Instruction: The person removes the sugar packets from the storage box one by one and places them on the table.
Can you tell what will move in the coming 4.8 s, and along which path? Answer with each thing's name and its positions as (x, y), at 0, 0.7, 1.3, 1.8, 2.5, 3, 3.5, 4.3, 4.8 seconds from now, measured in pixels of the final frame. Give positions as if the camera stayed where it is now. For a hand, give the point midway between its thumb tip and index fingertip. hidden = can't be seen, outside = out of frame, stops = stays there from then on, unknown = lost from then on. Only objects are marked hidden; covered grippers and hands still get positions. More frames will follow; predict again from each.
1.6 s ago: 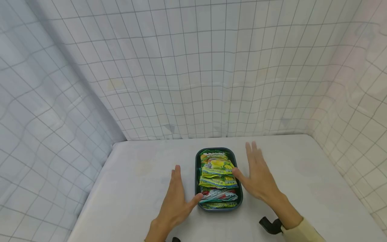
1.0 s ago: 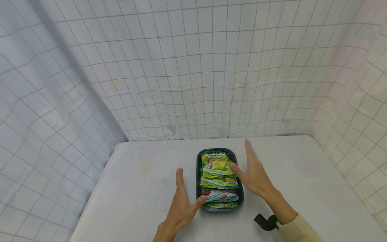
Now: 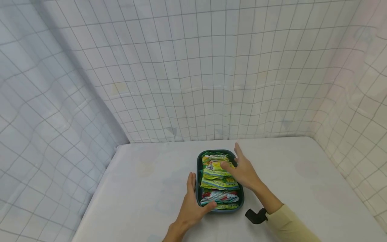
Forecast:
green and yellow Fox's candy packet: (216, 167) (216, 167) (216, 167) (216, 167) (216, 167) (216, 166) (218, 164) (225, 158) (234, 157)
left hand: (197, 183) (199, 185) (204, 187) (201, 189) stops
right hand: (223, 152) (218, 159) (218, 161) (216, 163) (215, 164) (213, 162) (215, 160) (223, 156) (233, 154)

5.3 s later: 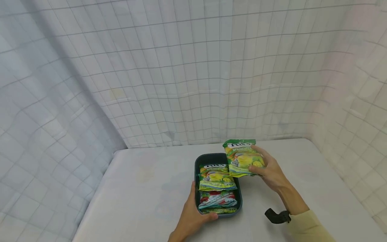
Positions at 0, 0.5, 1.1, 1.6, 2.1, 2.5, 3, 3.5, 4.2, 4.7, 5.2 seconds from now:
green and yellow Fox's candy packet: (243, 158) (249, 159) (254, 164) (253, 168) (252, 171) stops
right hand: (243, 156) (249, 157) (254, 162) (254, 166) (252, 169) (251, 172) (252, 172) (255, 167) (253, 160) (248, 157) (242, 155)

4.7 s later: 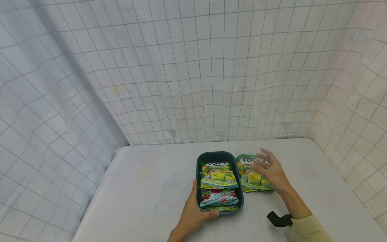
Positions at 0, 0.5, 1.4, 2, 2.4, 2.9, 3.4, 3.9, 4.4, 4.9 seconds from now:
right hand: (251, 156) (244, 154) (230, 155) (222, 158) (220, 160) (217, 163) (216, 167) stops

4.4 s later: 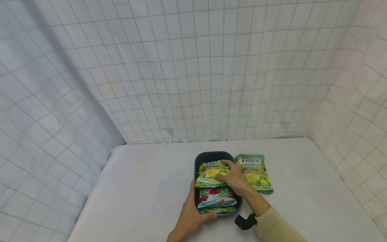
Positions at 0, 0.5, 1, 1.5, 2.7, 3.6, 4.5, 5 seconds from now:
green and yellow Fox's candy packet: (213, 174) (215, 175) (218, 173) (225, 170) (249, 165) (268, 163) (282, 164) (284, 168)
right hand: (211, 168) (213, 168) (217, 167) (224, 163) (250, 158) (267, 157) (283, 160) (284, 163)

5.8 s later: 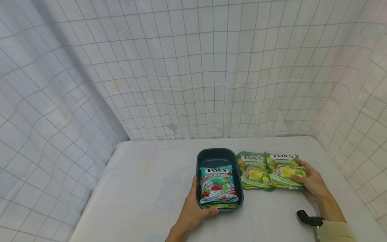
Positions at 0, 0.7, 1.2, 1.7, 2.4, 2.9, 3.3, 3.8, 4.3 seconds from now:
right hand: (284, 166) (286, 166) (287, 159) (282, 154) (266, 151) (254, 147) (247, 148) (238, 150) (233, 153)

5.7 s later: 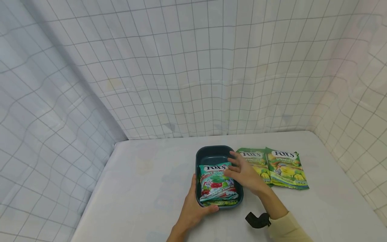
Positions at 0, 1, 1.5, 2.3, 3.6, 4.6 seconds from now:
teal Fox's mint candy packet: (217, 182) (217, 181) (216, 181) (215, 179) (215, 177) (216, 173)
right hand: (221, 160) (213, 168) (214, 169) (216, 170) (211, 170) (213, 167)

